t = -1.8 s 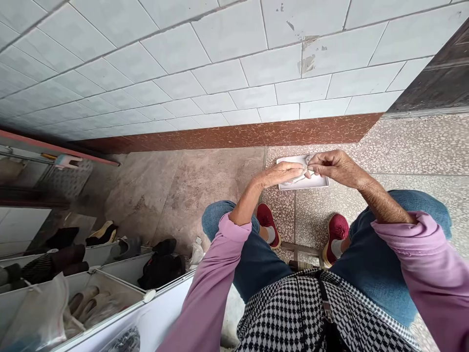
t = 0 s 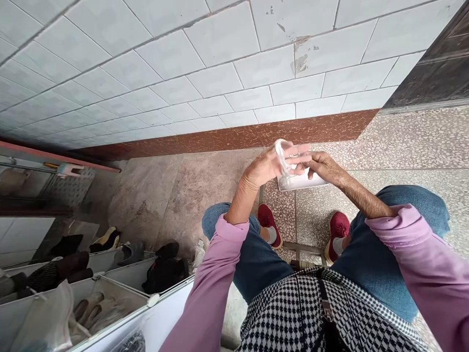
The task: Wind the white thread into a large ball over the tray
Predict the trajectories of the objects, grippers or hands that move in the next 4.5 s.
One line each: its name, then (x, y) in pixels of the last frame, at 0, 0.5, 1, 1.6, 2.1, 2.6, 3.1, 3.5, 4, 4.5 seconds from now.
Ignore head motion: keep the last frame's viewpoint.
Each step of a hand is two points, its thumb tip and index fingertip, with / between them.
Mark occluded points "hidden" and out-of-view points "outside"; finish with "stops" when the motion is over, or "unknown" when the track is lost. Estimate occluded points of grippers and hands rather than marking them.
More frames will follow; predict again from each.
white thread bundle: (281, 156) (298, 164) (284, 161) (298, 164) (282, 157) (297, 161) (290, 165) (286, 145) (297, 172) (291, 151)
left hand: (279, 144)/(297, 147) (298, 163)/(300, 170) (284, 152)/(302, 158) (301, 167)/(298, 176) (284, 152)/(303, 157) (301, 162)/(301, 169) (288, 157)/(307, 163) (288, 146)/(299, 147) (296, 166)/(313, 169) (297, 154)/(303, 157)
right hand: (296, 160)/(298, 170) (296, 178)/(301, 181) (298, 156)/(300, 168) (301, 169)/(305, 173) (294, 165)/(296, 170) (296, 181)/(298, 183) (299, 163)/(301, 169) (285, 203)/(286, 206) (305, 156)/(312, 164) (295, 190)/(296, 195)

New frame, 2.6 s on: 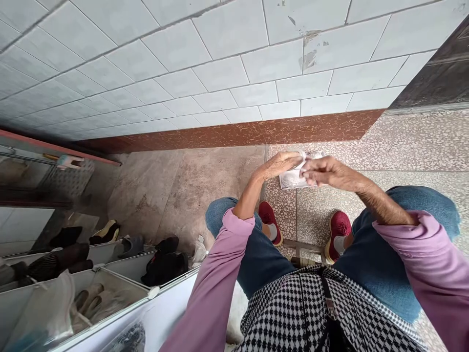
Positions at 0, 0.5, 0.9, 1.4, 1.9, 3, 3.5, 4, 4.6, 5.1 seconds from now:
white thread bundle: (302, 158) (295, 161) (292, 142) (303, 168) (296, 148) (308, 166) (288, 144) (294, 143) (300, 143) (288, 112)
left hand: (306, 160)/(305, 167) (295, 153)/(312, 160) (294, 143)/(304, 144) (302, 162)/(318, 167) (302, 151)/(308, 155) (310, 170)/(315, 173) (288, 137)/(304, 134) unknown
right hand: (301, 178)/(302, 181) (304, 161)/(305, 166) (288, 200)/(289, 203) (310, 153)/(317, 162) (300, 187)/(300, 193) (337, 138)/(339, 149) (289, 190)/(288, 195) (321, 143)/(329, 155) (309, 147)/(312, 157) (295, 137)/(301, 149)

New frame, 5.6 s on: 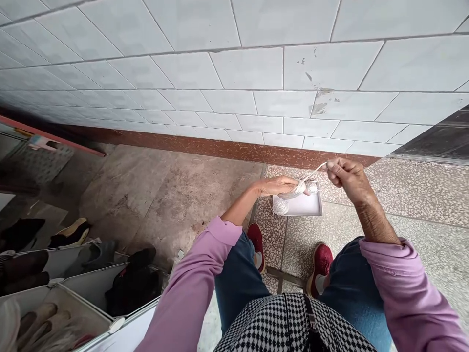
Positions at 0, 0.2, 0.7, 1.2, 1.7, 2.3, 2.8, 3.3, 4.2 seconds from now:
white thread bundle: (298, 180) (300, 187) (298, 181) (285, 166) (290, 165) (294, 165) (303, 185) (309, 199) (313, 178)
right hand: (322, 165)/(325, 175) (314, 169)/(321, 181) (302, 191)/(303, 197) (299, 185)/(300, 193) (322, 175)/(326, 186) (303, 211)/(299, 215) (312, 187)/(312, 192) (316, 198)/(305, 187) (318, 180)/(321, 185)

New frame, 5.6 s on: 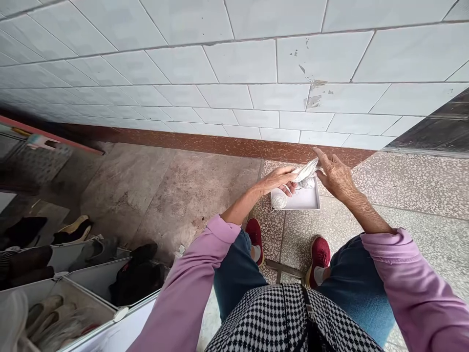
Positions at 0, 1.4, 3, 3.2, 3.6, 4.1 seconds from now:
white thread bundle: (306, 172) (298, 168) (298, 162) (288, 154) (306, 175) (306, 173)
left hand: (299, 176)/(298, 179) (288, 167)/(290, 166) (300, 163)/(299, 164) (287, 155)/(291, 159) (304, 178)/(304, 181) (308, 172)/(303, 173)
right hand: (318, 171)/(311, 148) (300, 171)/(304, 170) (296, 181)/(296, 157) (314, 168)/(309, 162) (301, 180)/(301, 175) (304, 172)/(307, 168)

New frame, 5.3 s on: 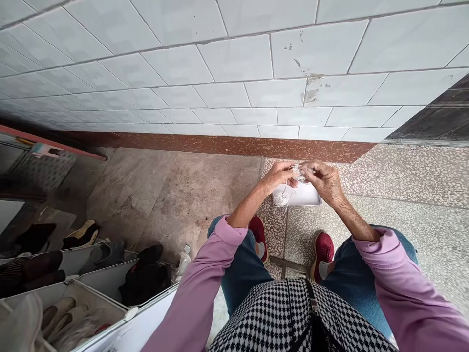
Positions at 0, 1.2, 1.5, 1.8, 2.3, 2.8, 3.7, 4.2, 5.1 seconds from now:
left hand: (303, 173)/(299, 173) (300, 171)/(292, 172) (302, 168)/(297, 170) (293, 170)/(290, 168) (299, 173)/(297, 167) (299, 180)/(295, 171) (304, 182)/(298, 174) (299, 173)/(296, 161) (304, 177)/(300, 163)
right hand: (299, 170)/(299, 173) (312, 166)/(319, 178) (302, 170)/(307, 182) (298, 177)/(300, 185) (301, 169)/(303, 180) (308, 170)/(312, 179) (304, 173)/(310, 183) (298, 177)/(299, 186) (298, 174)/(301, 175)

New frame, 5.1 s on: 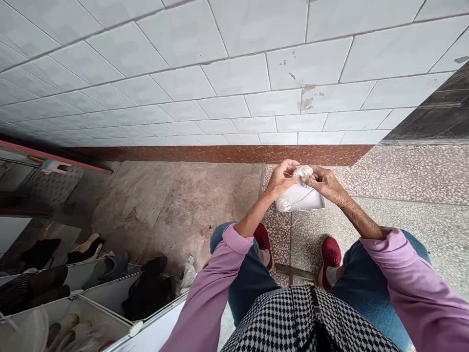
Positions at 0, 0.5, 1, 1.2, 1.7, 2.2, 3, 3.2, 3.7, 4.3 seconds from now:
white thread bundle: (303, 173) (308, 173) (292, 166) (291, 167) (308, 176) (288, 162) (298, 170) (299, 168) (291, 166) (305, 177)
left hand: (305, 179)/(300, 167) (308, 181)/(308, 169) (295, 170)/(291, 168) (290, 172)/(289, 170) (307, 183)/(303, 177) (295, 166)/(284, 166) (301, 173)/(293, 171) (302, 171)/(294, 165) (296, 170)/(291, 165) (306, 180)/(304, 173)
right hand: (299, 177)/(302, 178) (303, 176)/(305, 178) (299, 181)/(305, 190) (301, 182)/(312, 192) (309, 169)/(315, 179) (296, 185)/(297, 193) (298, 171)/(307, 182) (296, 173)/(302, 185) (296, 185)/(296, 191) (307, 163)/(320, 175)

